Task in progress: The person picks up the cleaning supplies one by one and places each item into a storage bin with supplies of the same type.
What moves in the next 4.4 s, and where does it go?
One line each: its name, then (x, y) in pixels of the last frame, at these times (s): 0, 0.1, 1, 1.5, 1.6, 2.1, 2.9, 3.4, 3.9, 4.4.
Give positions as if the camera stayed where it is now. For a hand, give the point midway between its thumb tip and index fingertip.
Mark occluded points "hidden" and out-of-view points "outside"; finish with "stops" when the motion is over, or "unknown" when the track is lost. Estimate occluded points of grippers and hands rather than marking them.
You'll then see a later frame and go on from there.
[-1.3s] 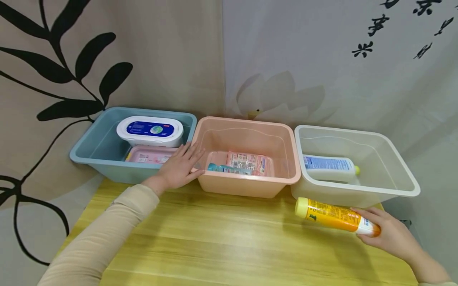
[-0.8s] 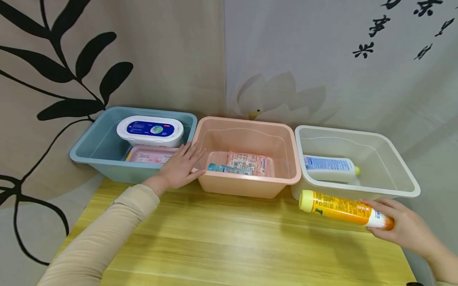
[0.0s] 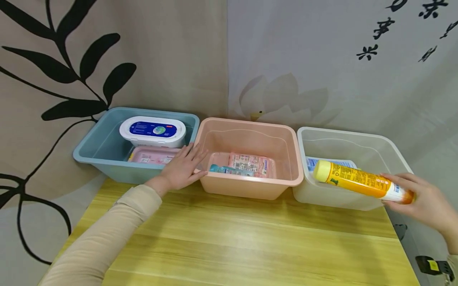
orange and yellow detergent bottle: (364, 183) (363, 180) (354, 162) (345, 159) (344, 158) (336, 156) (329, 156) stops
right hand: (377, 189) (378, 186) (367, 169) (356, 164) (354, 163) (345, 161) (339, 160) (342, 150) (350, 146) (353, 145)

